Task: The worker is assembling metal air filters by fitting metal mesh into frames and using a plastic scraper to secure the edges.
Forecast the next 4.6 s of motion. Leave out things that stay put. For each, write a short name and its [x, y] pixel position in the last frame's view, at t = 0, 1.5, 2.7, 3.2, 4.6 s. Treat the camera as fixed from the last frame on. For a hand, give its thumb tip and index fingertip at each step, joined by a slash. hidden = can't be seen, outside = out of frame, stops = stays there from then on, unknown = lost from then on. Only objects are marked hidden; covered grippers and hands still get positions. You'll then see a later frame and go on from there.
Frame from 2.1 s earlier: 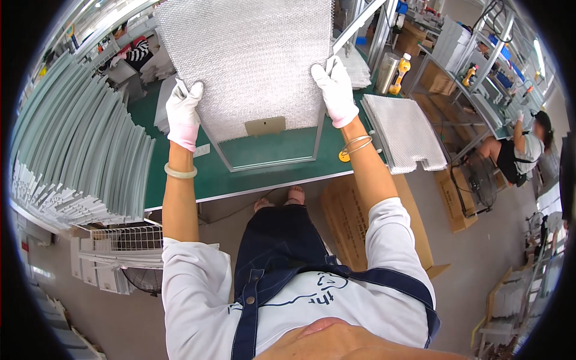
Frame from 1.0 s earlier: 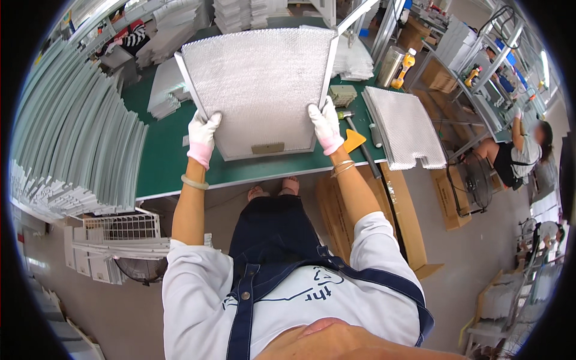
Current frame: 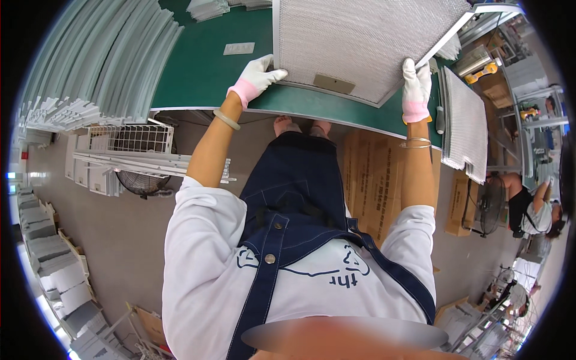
metal mesh filter with frame: [353, 40] [346, 103] [322, 140] stops
left hand: [285, 72]/[284, 64] [276, 126]/[279, 120] [266, 161]/[270, 159] [262, 158]/[265, 158] [267, 188]/[270, 168]
right hand: [406, 60]/[409, 53] [398, 128]/[396, 121] [371, 141]/[366, 137] stops

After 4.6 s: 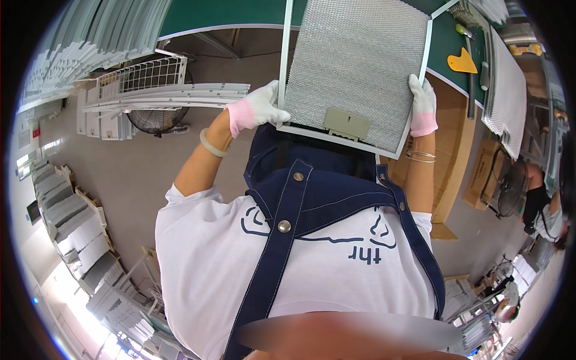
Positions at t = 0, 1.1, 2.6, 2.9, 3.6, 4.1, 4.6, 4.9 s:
metal mesh filter with frame: [355, 68] [353, 71] [353, 74] [353, 79] [349, 83] [346, 87] [344, 68] [341, 65]
left hand: [291, 114]/[295, 93] [283, 115]/[279, 98] [295, 94]/[302, 88] [294, 101]/[302, 94] [292, 88]/[301, 84] [290, 83]/[297, 77] [287, 71]/[294, 68] [284, 69]/[291, 69]
right hand: [411, 76]/[407, 75] [410, 77]/[405, 77] [408, 81]/[403, 81] [409, 84]/[402, 81] [402, 91]/[398, 90] [401, 93]/[396, 91] [398, 76]/[397, 84] [441, 78]/[449, 70]

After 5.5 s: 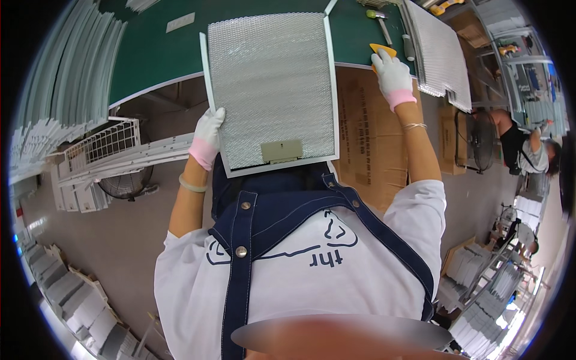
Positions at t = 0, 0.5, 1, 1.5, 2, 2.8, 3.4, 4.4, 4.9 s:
metal mesh filter with frame: [272, 92] [280, 93] [283, 95] [286, 106] [286, 109] [286, 97] [280, 92] stops
yellow plastic scraper: [383, 52] [252, 144] [248, 153] [247, 167] [246, 169] [263, 168] [330, 98] [359, 40] [359, 40]
left hand: [222, 110]/[228, 106] [230, 105]/[238, 104] [233, 108]/[238, 107] [235, 121]/[240, 119] [238, 131]/[243, 123] [247, 125]/[249, 118] [239, 118]/[240, 110] [232, 103]/[232, 98] [232, 106]/[237, 95]
right hand: [383, 69]/[378, 60] [269, 140]/[270, 137] [262, 151]/[264, 146] [262, 164]/[264, 166] [258, 169]/[260, 169] [277, 169]/[277, 173] [349, 102]/[342, 106] [333, 77]/[329, 78] [331, 83]/[330, 83]

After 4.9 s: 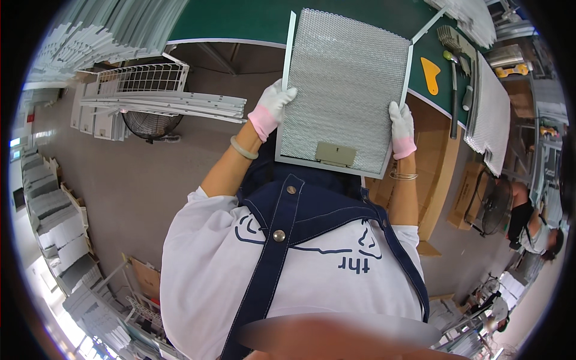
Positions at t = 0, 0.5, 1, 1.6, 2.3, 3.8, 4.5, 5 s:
metal mesh filter with frame: [345, 92] [340, 96] [339, 97] [338, 99] [338, 101] [335, 100] [343, 100] [349, 102]
left hand: [296, 88]/[302, 79] [291, 79]/[300, 77] [289, 79]/[297, 76] [290, 69]/[300, 70] [289, 64]/[299, 67] [295, 48]/[299, 46] [298, 47]/[301, 49] [300, 38]/[316, 42]
right hand: [391, 103]/[388, 102] [389, 106]/[386, 110] [386, 111]/[384, 113] [383, 114]/[380, 117] [383, 115]/[381, 119] [379, 117]/[379, 118] [408, 86]/[404, 91] [414, 92]/[406, 92]

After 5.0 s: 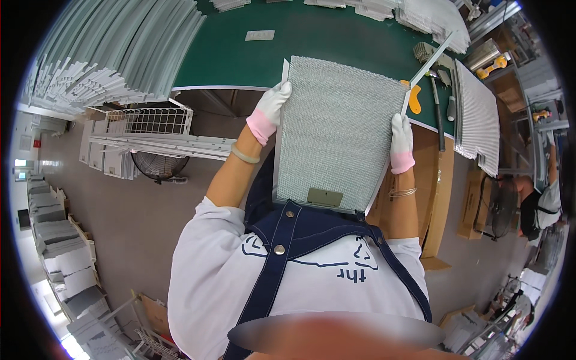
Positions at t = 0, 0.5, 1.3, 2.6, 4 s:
left hand: [288, 81]/[303, 83] [293, 83]/[304, 83] [299, 88]/[305, 87] [300, 84]/[317, 87] [314, 99]/[311, 95]
right hand: [398, 115]/[392, 115] [397, 116]/[390, 117] [394, 116]/[386, 115] [317, 70]/[318, 68] [314, 71]/[315, 67]

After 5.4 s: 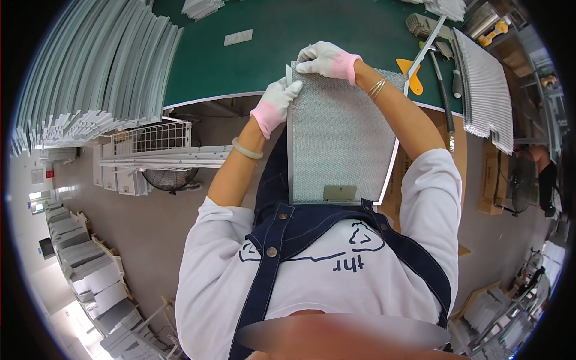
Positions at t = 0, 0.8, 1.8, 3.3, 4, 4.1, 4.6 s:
yellow plastic scraper: [411, 75] [409, 80] [300, 122] [306, 160] [297, 168] [297, 166] [310, 180]
left hand: [301, 80]/[308, 80] [285, 83]/[291, 83] [286, 82]/[289, 89] [285, 89]/[287, 97] [281, 88]/[283, 89] stops
right hand: [301, 68]/[302, 65] [408, 93]/[419, 79] [309, 128]/[309, 128] [310, 176]/[307, 180] [305, 175]/[313, 181] [303, 174]/[312, 179] [316, 195]/[315, 199]

